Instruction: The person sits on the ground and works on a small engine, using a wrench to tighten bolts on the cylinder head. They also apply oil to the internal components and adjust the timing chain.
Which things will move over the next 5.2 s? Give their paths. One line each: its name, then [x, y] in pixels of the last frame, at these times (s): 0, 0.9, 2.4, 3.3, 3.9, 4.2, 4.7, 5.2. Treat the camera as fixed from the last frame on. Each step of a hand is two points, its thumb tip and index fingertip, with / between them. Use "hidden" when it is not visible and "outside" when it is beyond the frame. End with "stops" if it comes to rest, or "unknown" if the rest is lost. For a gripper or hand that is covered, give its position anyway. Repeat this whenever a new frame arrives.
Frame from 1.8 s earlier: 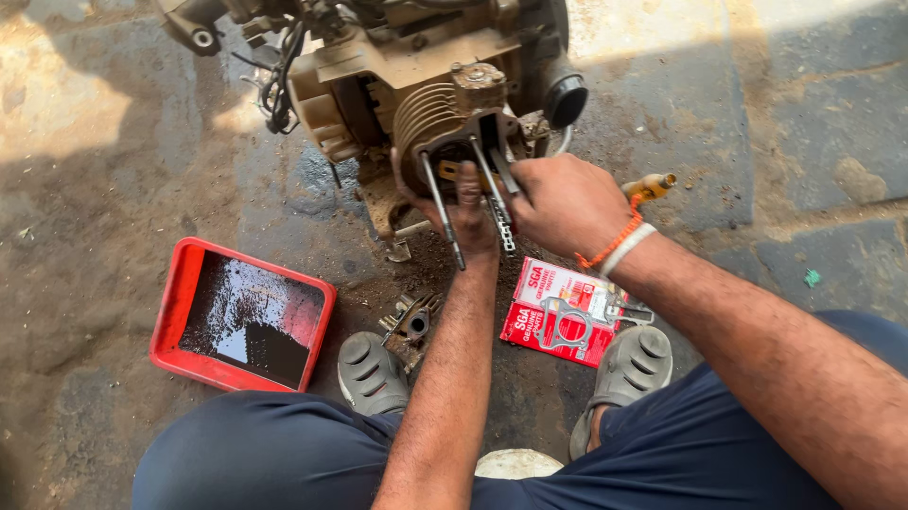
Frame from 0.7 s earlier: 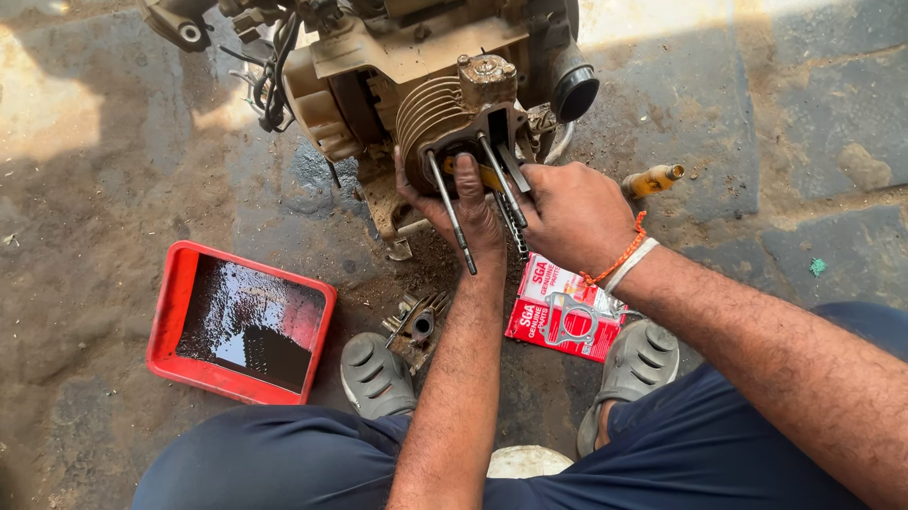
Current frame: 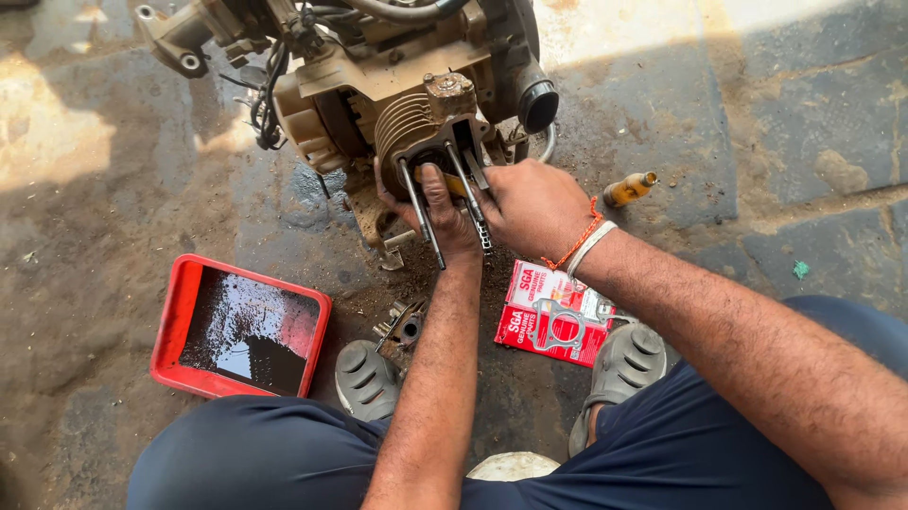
flat yellow scraper blade: [457, 186] [465, 182] [468, 186] [464, 187] [475, 175] [479, 174] [469, 175] [478, 175]
left hand: [430, 171]/[387, 158] [442, 172]/[381, 157] [447, 163]/[391, 158] [441, 166]/[387, 164] [458, 166]/[380, 155] [453, 157]/[380, 152] [443, 155]/[382, 155] [458, 160]/[384, 154]
right hand: [476, 195]/[496, 200] [482, 189]/[500, 195] [485, 180]/[505, 180] [488, 185]/[504, 190] [493, 182]/[500, 192] [498, 180]/[504, 197] [486, 180]/[491, 185] [498, 180]/[509, 193]

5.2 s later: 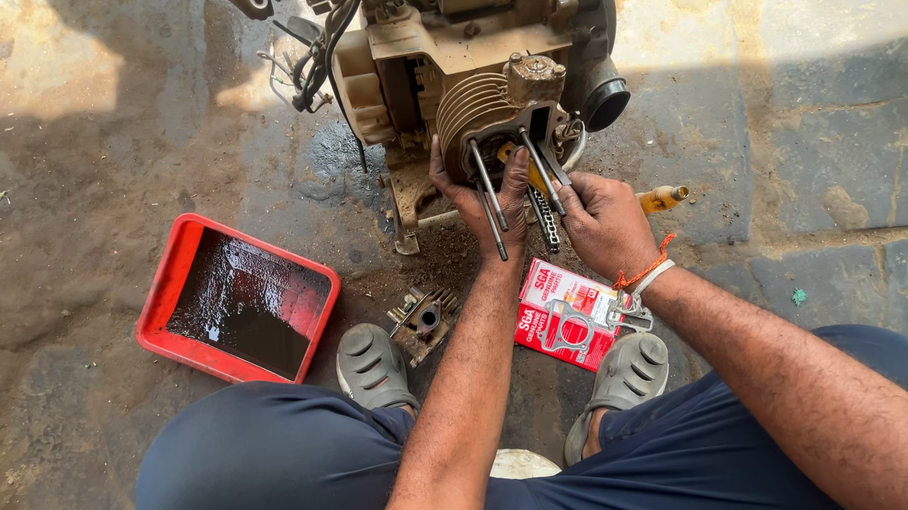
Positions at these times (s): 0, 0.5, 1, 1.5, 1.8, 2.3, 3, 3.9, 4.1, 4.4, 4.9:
flat yellow scraper blade: [536, 177] [539, 180] [536, 177] [528, 169] [534, 176] [537, 178] [531, 173] [522, 164] stops
left hand: [523, 159]/[439, 142] [527, 161]/[438, 141] [523, 155]/[438, 141] [510, 151]/[434, 143] [520, 152]/[434, 141] [523, 153]/[433, 140] [511, 150]/[435, 141] [499, 159]/[434, 138] stops
right hand: [559, 185]/[563, 199] [560, 187]/[573, 205] [557, 185]/[565, 202] [548, 179]/[550, 185] [553, 183]/[554, 192] [557, 183]/[546, 207] [548, 175]/[544, 189] [548, 179]/[531, 187] [544, 167]/[534, 185] [539, 176]/[533, 185] [538, 178]/[524, 181]

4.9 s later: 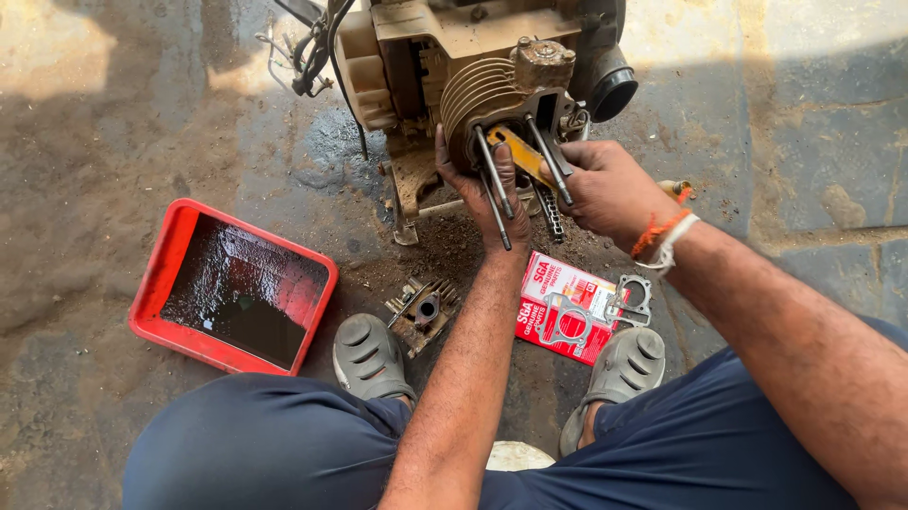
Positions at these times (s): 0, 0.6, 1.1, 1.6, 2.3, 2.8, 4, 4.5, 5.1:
right hand: [541, 173]/[527, 176] [547, 168]/[535, 178] [553, 176]/[534, 179] [539, 167]/[531, 180] [535, 160]/[530, 177] [550, 161]/[538, 171] [536, 165]/[533, 181] [557, 168]/[569, 194] [553, 168]/[551, 182]

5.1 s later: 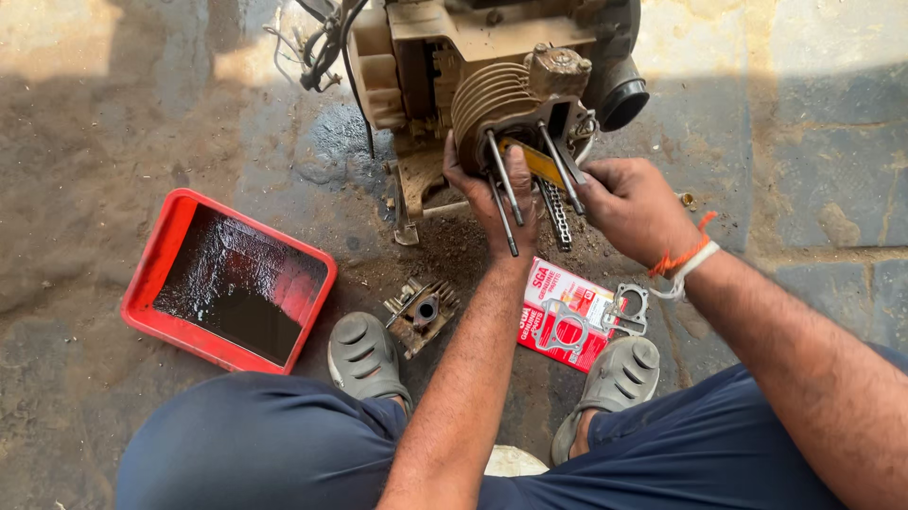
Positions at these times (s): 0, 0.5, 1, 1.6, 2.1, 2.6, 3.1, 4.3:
flat yellow scraper blade: [543, 166] [565, 168] [548, 174] [553, 174] [559, 176] [543, 169] hidden [520, 209]
left hand: [518, 156]/[450, 141] [557, 179]/[459, 119] [543, 159]/[463, 120] [543, 158]/[460, 117] [549, 173]/[464, 116] [532, 154]/[461, 116] [544, 172]/[462, 120] [525, 190]/[457, 145]
right hand: [574, 184]/[569, 197] [592, 184]/[589, 172] [575, 188]/[570, 191] [579, 191]/[577, 189] [581, 191]/[576, 191] [557, 179]/[555, 171] [584, 183]/[586, 183] [517, 230]/[514, 219]

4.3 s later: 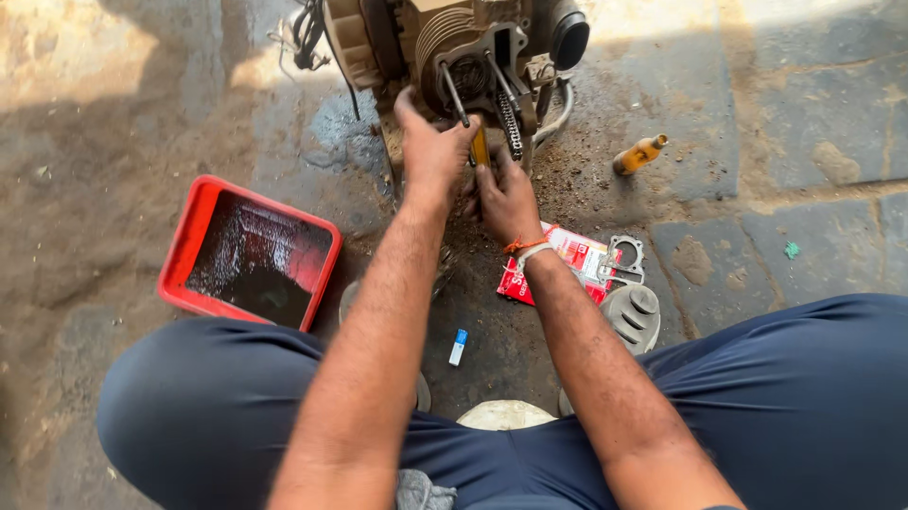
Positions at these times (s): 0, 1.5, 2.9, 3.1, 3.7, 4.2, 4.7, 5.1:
flat yellow scraper blade: [480, 146] [465, 130] [475, 122] [466, 122] [459, 116] [457, 111] [461, 108] [465, 113]
left hand: [474, 122]/[408, 90] [476, 127]/[417, 99] [484, 127]/[415, 80] [476, 131]/[414, 86] [472, 120]/[420, 90] [468, 125]/[417, 98] [471, 118]/[426, 99] [479, 117]/[431, 94]
right hand: [477, 166]/[476, 157] [473, 161]/[478, 138] [469, 155]/[484, 130] [470, 155]/[479, 134] [458, 152]/[472, 128] [452, 163]/[475, 123] [465, 137]/[447, 135] [471, 143]/[470, 131]

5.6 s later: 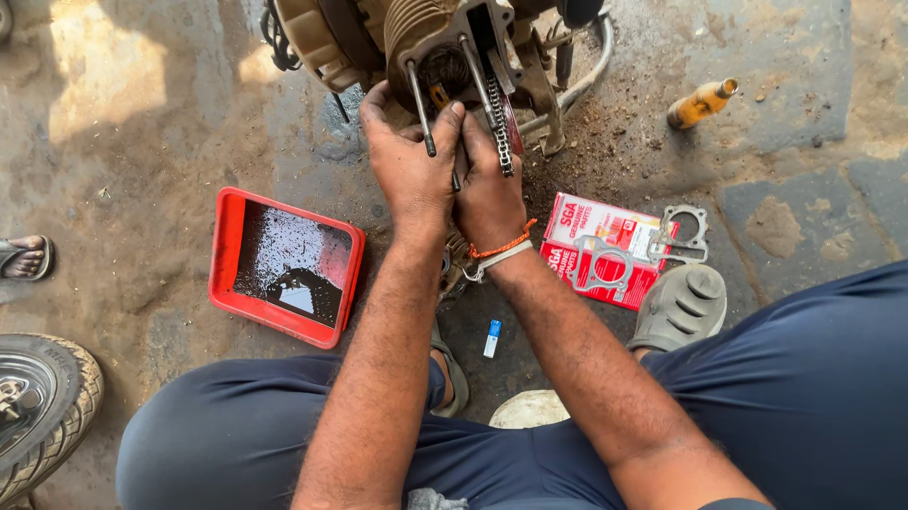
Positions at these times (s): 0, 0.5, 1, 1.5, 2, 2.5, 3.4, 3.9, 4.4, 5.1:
flat yellow scraper blade: [441, 98] [435, 90] [431, 80] [437, 81] [439, 85] [432, 73] [447, 65] [446, 66] [443, 69] [445, 78]
left hand: [457, 103]/[391, 79] [451, 101]/[380, 74] [446, 87]/[383, 70] [451, 86]/[388, 63] [454, 94]/[394, 69] [449, 82]/[386, 67] [463, 74]/[397, 66] [462, 73]/[405, 78] [460, 76]/[398, 72] [459, 79]/[393, 69]
right hand: [446, 136]/[445, 123] [451, 127]/[451, 93] [451, 131]/[458, 85] [454, 134]/[461, 83] [445, 144]/[464, 91] [450, 133]/[459, 81] [435, 138]/[478, 71] [452, 128]/[466, 77] [451, 129]/[468, 75] [451, 137]/[466, 87]

